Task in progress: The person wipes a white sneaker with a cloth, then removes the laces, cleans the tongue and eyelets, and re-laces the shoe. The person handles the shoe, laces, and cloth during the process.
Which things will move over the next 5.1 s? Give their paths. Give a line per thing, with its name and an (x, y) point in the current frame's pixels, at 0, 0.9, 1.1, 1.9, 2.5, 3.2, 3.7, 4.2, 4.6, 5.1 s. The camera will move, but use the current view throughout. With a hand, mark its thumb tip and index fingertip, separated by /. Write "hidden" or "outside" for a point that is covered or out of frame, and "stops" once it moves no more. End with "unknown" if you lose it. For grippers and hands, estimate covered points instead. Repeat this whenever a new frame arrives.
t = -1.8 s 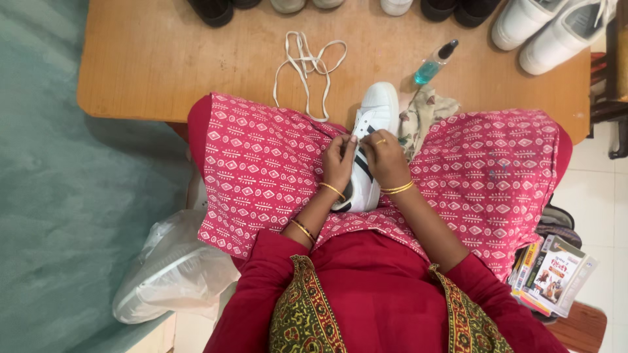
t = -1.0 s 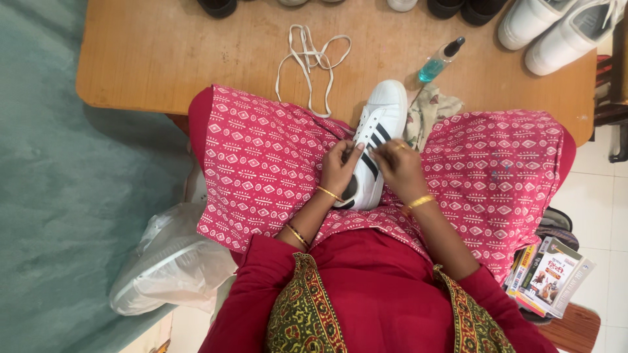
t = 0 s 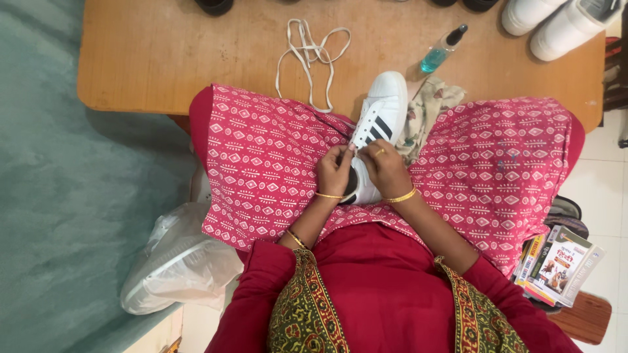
beige patterned cloth: (425, 114) (423, 114) (421, 118) (422, 116) (418, 118) (439, 99) (427, 109) (443, 101) (444, 101) (435, 103)
left hand: (352, 148)/(353, 154) (350, 150)/(354, 153) (351, 149)/(354, 153) (349, 148)/(353, 151) (348, 147)/(350, 151) (390, 139)/(387, 106) (376, 128)/(376, 101) stops
right hand: (361, 156)/(363, 152) (370, 180)/(366, 177) (376, 195)/(372, 195) (373, 178)/(370, 176) (379, 194)/(375, 191) (400, 118)/(398, 97) (386, 156)/(385, 146) (387, 80)/(385, 76) (389, 89)/(387, 85) (392, 123)/(394, 119)

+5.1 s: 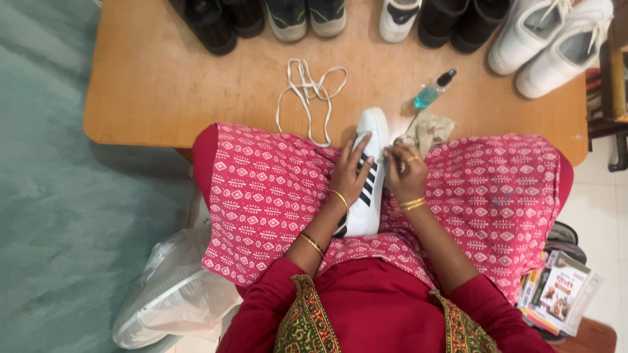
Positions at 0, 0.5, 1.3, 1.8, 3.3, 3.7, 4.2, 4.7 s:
right hand: (388, 153)/(390, 149) (364, 108)/(373, 104) (389, 133)/(384, 130) (387, 120)/(383, 119) (373, 106)/(375, 103) (388, 152)/(387, 147) (383, 141)/(381, 138) (376, 110)/(372, 107)

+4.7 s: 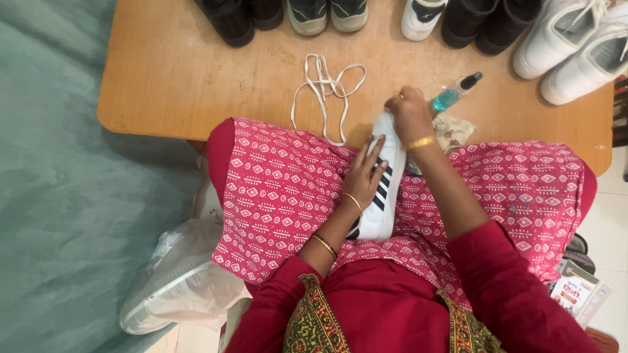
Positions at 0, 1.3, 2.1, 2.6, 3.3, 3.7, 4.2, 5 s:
white sneaker with black stripes: (382, 176) (375, 170) (369, 128) (370, 134) (370, 135) (369, 133) (371, 132) (378, 132)
beige patterned cloth: (451, 132) (425, 136) (419, 154) (417, 149) (419, 148) stops
left hand: (385, 162)/(382, 135) (375, 153)/(372, 128) (381, 117)/(352, 79) (380, 123)/(377, 93) (377, 122)/(380, 97) (374, 120)/(375, 92) (378, 118)/(380, 92) (390, 125)/(389, 92)
right hand: (390, 109)/(386, 105) (388, 163)/(389, 159) (434, 164)/(434, 155) (379, 185)/(375, 181) (383, 178)/(382, 174) (379, 143)/(381, 140) (382, 172)/(385, 171) (382, 187)/(382, 183)

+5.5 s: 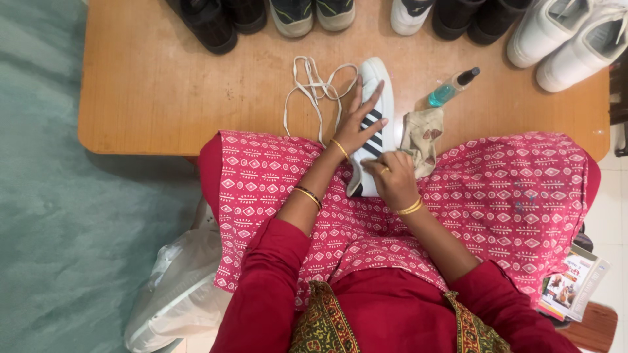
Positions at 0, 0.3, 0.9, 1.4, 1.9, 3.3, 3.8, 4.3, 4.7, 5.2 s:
white sneaker with black stripes: (374, 127) (369, 125) (368, 120) (369, 119) (370, 119) (369, 116) stops
beige patterned cloth: (421, 139) (421, 138) (420, 137) (419, 138) (419, 140) (419, 142) (417, 145) (416, 146) (413, 150) (415, 141)
left hand: (387, 122)/(383, 84) (362, 130)/(351, 123) (344, 140)/(350, 141) (347, 139)/(350, 143) (348, 139)/(351, 142) (345, 141)/(350, 138) (346, 143)/(351, 142) (343, 141)/(347, 140) (366, 161)/(360, 159) (362, 155)/(364, 153)
right hand: (366, 168)/(364, 162) (372, 167)/(366, 156) (360, 154)/(364, 152) (369, 164)/(371, 163) (361, 157)/(365, 156) (357, 155)/(356, 151) (358, 146)/(357, 140) (373, 186)/(374, 182) (414, 176)/(415, 172) (374, 170)/(375, 162)

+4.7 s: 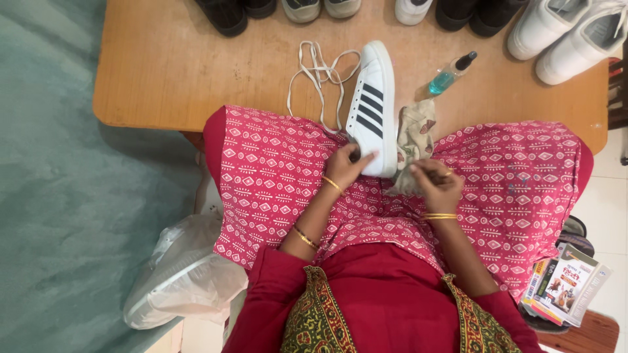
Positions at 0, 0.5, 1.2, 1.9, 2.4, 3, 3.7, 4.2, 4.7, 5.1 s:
white sneaker with black stripes: (373, 110) (371, 106) (364, 110) (369, 106) (373, 112) (379, 135) (379, 135) (400, 139) stops
beige patterned cloth: (414, 142) (416, 130) (416, 132) (417, 131) (430, 158) (510, 183) (435, 164) (380, 184) (377, 182) (385, 178)
left hand: (368, 152)/(362, 150) (364, 146)/(366, 145) (354, 142)/(359, 141) (362, 137)/(365, 136) (369, 160)/(365, 158) (344, 160)/(339, 160) (336, 153)/(320, 145) (341, 159)/(333, 153) (344, 158)/(334, 154) (344, 155)/(334, 132)
right hand: (414, 168)/(415, 164) (374, 159)/(375, 150) (377, 179)/(377, 169) (383, 174)/(387, 168) (492, 161)/(498, 156) (584, 193)/(592, 198) (421, 125)/(424, 116) (336, 133)/(338, 132) (328, 135)/(330, 133) (372, 139)/(371, 132)

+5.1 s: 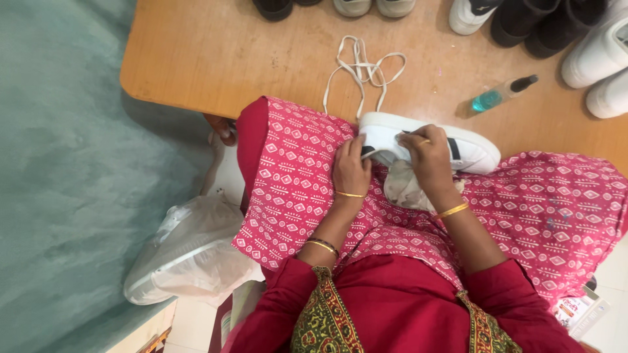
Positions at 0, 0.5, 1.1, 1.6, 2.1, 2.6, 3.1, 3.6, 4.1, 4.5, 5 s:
white sneaker with black stripes: (428, 145) (424, 146) (425, 151) (423, 149) (417, 145) stops
beige patterned cloth: (407, 187) (392, 188) (392, 190) (388, 191) (399, 186) (400, 183) (415, 184) (402, 192) stops
left hand: (367, 158)/(361, 134) (362, 152)/(351, 129) (357, 159)/(368, 123) (354, 153)/(367, 124) (356, 155)/(366, 124) (353, 155)/(365, 124) (353, 157)/(361, 124) (380, 138)/(371, 126) (382, 141)/(385, 120) stops
right hand: (399, 146)/(399, 139) (362, 133)/(362, 129) (372, 137)/(375, 135) (372, 137)/(377, 135) (405, 135)/(407, 130) (422, 136)/(424, 133) (457, 146)/(458, 143) (407, 140)/(407, 138) (408, 165)/(410, 161) (399, 146)/(402, 136) (409, 164)/(407, 156)

